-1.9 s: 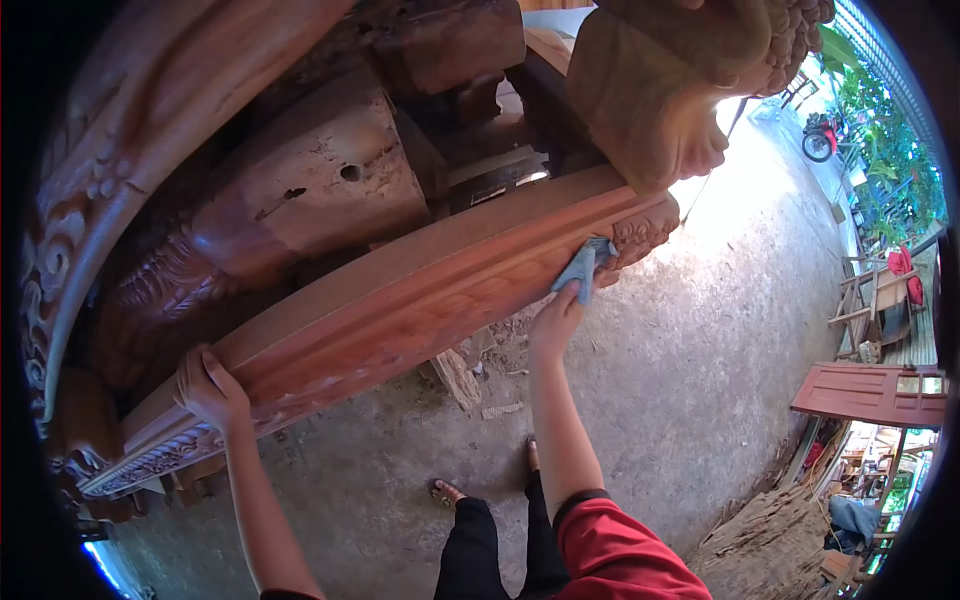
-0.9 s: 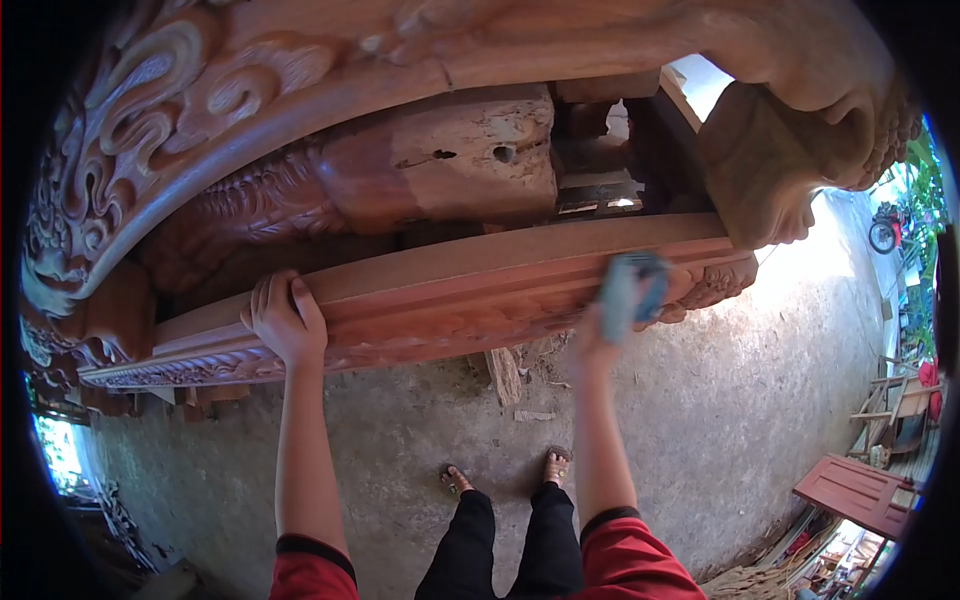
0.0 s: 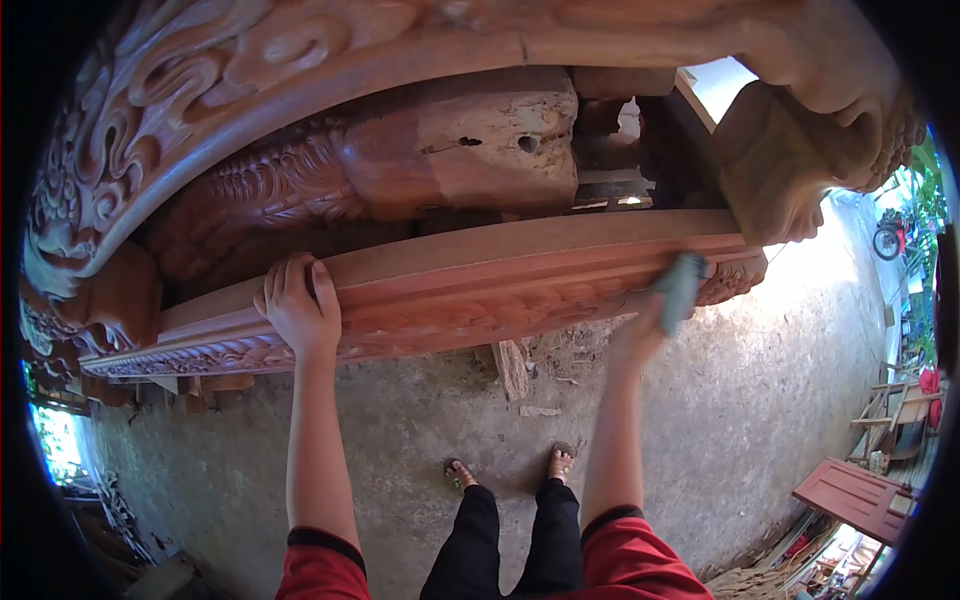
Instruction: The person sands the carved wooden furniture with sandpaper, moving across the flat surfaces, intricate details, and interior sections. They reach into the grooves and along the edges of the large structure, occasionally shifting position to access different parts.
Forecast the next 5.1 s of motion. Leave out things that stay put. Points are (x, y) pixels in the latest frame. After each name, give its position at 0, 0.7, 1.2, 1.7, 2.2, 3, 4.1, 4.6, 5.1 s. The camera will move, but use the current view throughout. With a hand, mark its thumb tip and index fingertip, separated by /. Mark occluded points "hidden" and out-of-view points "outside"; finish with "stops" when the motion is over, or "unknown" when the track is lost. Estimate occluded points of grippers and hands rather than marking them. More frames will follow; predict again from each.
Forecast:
folded blue sandpaper sheet: (679, 288) (502, 301) (377, 361) (347, 454) (215, 359) (180, 353) (184, 362) (195, 359) (181, 363)
left hand: (318, 264)/(310, 259) (320, 265)/(308, 264) (315, 281)/(297, 267) (353, 480)/(358, 471) (237, 358)/(217, 343) (195, 360)/(187, 354) (200, 366)/(187, 362) (208, 366)/(197, 360) (192, 373)/(179, 364)
right hand: (653, 296)/(668, 282) (479, 327)/(497, 289) (378, 396)/(359, 368) (359, 458)/(360, 450) (307, 281)/(329, 238) (342, 259)/(363, 231) (309, 273)/(338, 251) (305, 274)/(333, 255) (336, 256)/(364, 239)

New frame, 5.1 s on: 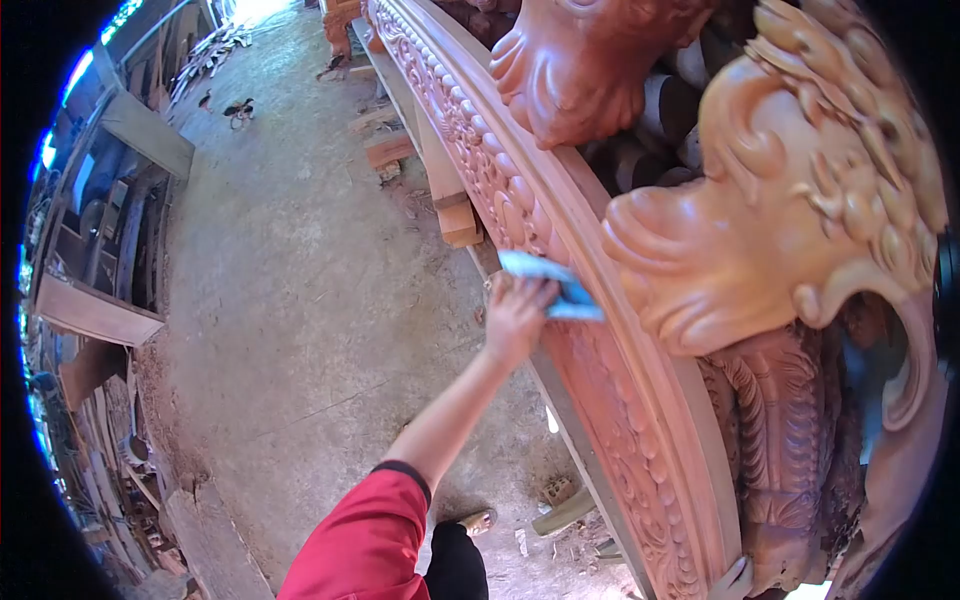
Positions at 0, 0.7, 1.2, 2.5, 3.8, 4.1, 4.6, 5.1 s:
folded blue sandpaper sheet: (552, 285) (526, 214) (523, 306) hidden hidden hidden hidden hidden
left hand: (543, 309)/(551, 284) (520, 252)/(529, 225) (504, 341)/(511, 317) unknown

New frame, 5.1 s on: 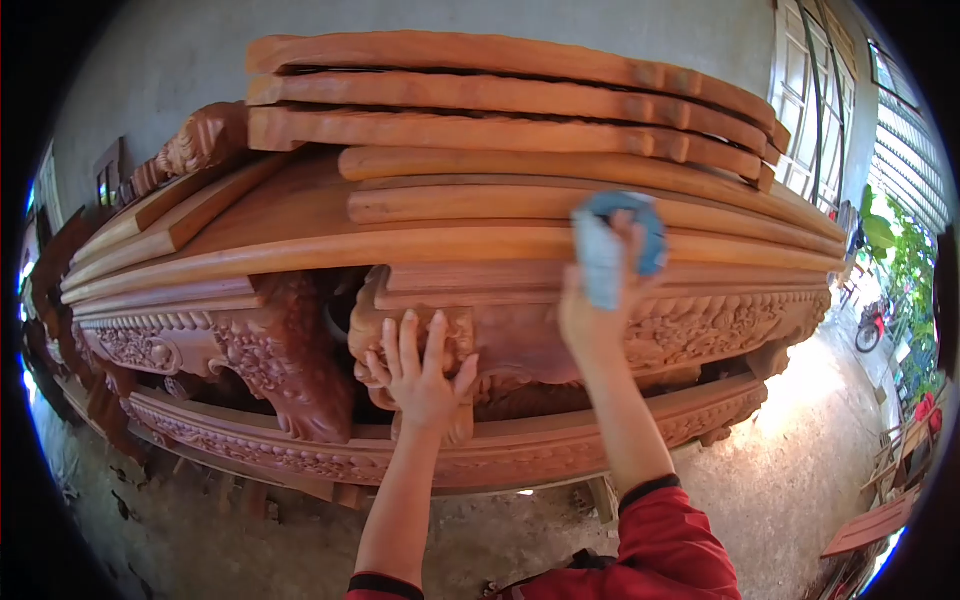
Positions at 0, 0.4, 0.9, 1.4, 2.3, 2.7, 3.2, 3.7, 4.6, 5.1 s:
folded blue sandpaper sheet: (615, 243) (490, 241) (638, 277) (596, 443) (422, 222) (399, 217) (336, 223) (330, 220) (266, 231) (266, 204)
left hand: (470, 351)/(437, 320) (471, 353)/(439, 320) (473, 352)/(433, 320) (610, 483)/(582, 426) (427, 275)/(442, 242) (409, 272)/(411, 242) (361, 275)/(352, 248) (347, 261)/(340, 235) (272, 279)/(281, 249) (268, 227)/(263, 236)
right hand: (570, 268)/(604, 223) (450, 292)/(453, 242) (619, 307)/(623, 270) (591, 462)/(586, 448) (575, 427)/(567, 427) (622, 420)/(608, 424) (658, 408)/(642, 420) (652, 414)/(641, 422) (513, 418)/(506, 425) (510, 420)/(507, 420)

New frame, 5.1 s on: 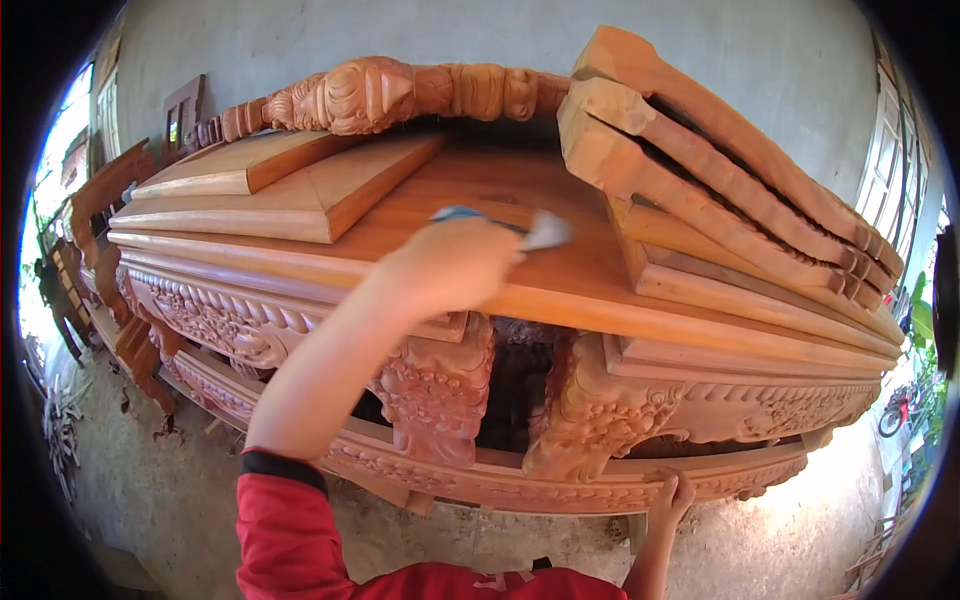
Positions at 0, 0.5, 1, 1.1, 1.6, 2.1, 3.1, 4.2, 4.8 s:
folded blue sandpaper sheet: (510, 226) (531, 219) (486, 192) (556, 226) (500, 266) (622, 515) (623, 440) (747, 440) (746, 438)
left hand: (517, 260)/(492, 263) (522, 248)/(504, 244) (472, 208)/(461, 212) (534, 242)/(519, 245) (453, 321)/(434, 318) (569, 538)/(579, 527) (457, 483)/(426, 437) unknown
right hand: (674, 476)/(663, 473) (689, 469)/(676, 468) (680, 475)/(668, 475) (677, 474)/(665, 473) (677, 483)/(667, 479) (601, 536)/(599, 513) (593, 447)/(607, 419) (728, 432)/(752, 424) (724, 431)/(751, 424)

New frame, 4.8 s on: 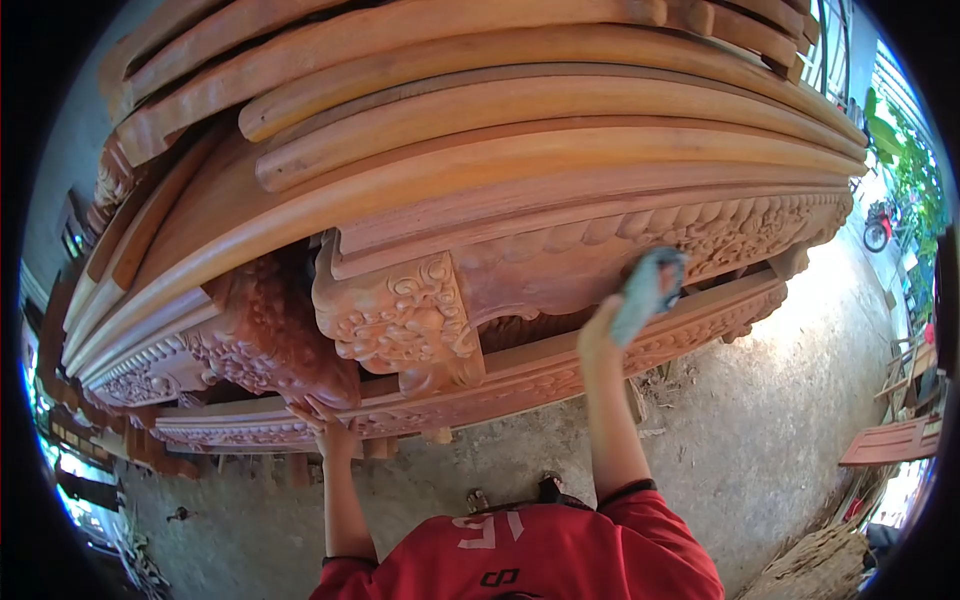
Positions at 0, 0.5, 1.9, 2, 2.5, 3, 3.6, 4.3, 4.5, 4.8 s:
folded blue sandpaper sheet: (650, 291) (690, 252) (680, 231) (582, 230) (451, 300) (396, 419) (255, 312) (230, 333) (215, 344) (233, 326)
left hand: (354, 418)/(303, 396) (360, 423)/(305, 400) (361, 419)/(302, 396) (362, 419)/(303, 395) (359, 420)/(303, 398) (379, 460)/(340, 429) (346, 488)/(327, 462) (357, 503)/(346, 480) (355, 504)/(343, 483) (357, 508)/(346, 490)
right hand: (610, 289)/(651, 269) (667, 248)/(702, 225) (658, 230)/(675, 203) (549, 250)/(578, 198) (415, 347)/(415, 292) (400, 447)/(385, 424) (255, 333)/(255, 310) (238, 356)/(230, 325) (218, 365)/(209, 332) (245, 362)/(226, 331)

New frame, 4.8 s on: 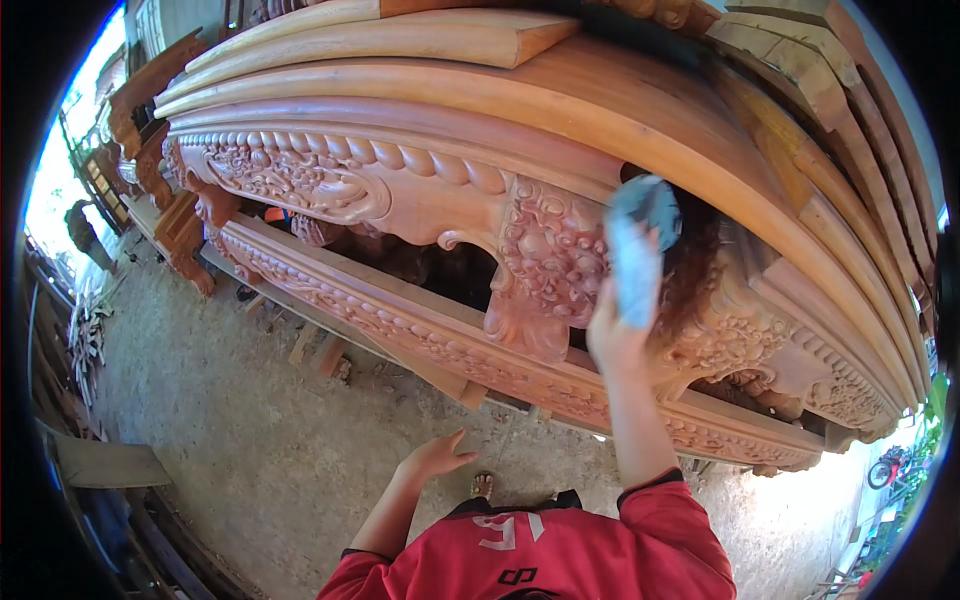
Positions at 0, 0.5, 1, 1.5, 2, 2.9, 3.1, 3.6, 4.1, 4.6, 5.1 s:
folded blue sandpaper sheet: (641, 240) (573, 318) (719, 377) (820, 353) (878, 382) (847, 341) (824, 295) (513, 154) (579, 263) (630, 338) (527, 327)
left hand: (476, 458)/(459, 430) (492, 427)/(486, 395) (517, 455)/(497, 428) (566, 464)/(565, 450) (522, 419)/(527, 415) (404, 426)/(406, 420) (359, 386)/(363, 383) (275, 295)/(281, 295) (321, 240)/(293, 189) (345, 226)/(313, 182) (347, 231)/(313, 183)
right hand: (605, 276)/(629, 237) (564, 351)/(561, 322) (714, 413)/(720, 378) (795, 355)/(817, 342) (870, 374)/(866, 363) (842, 336)/(851, 329) (811, 282)/(828, 277) (476, 177)/(502, 138) (541, 260)/(578, 236) (595, 324)/(626, 324) (501, 322)/(519, 299)

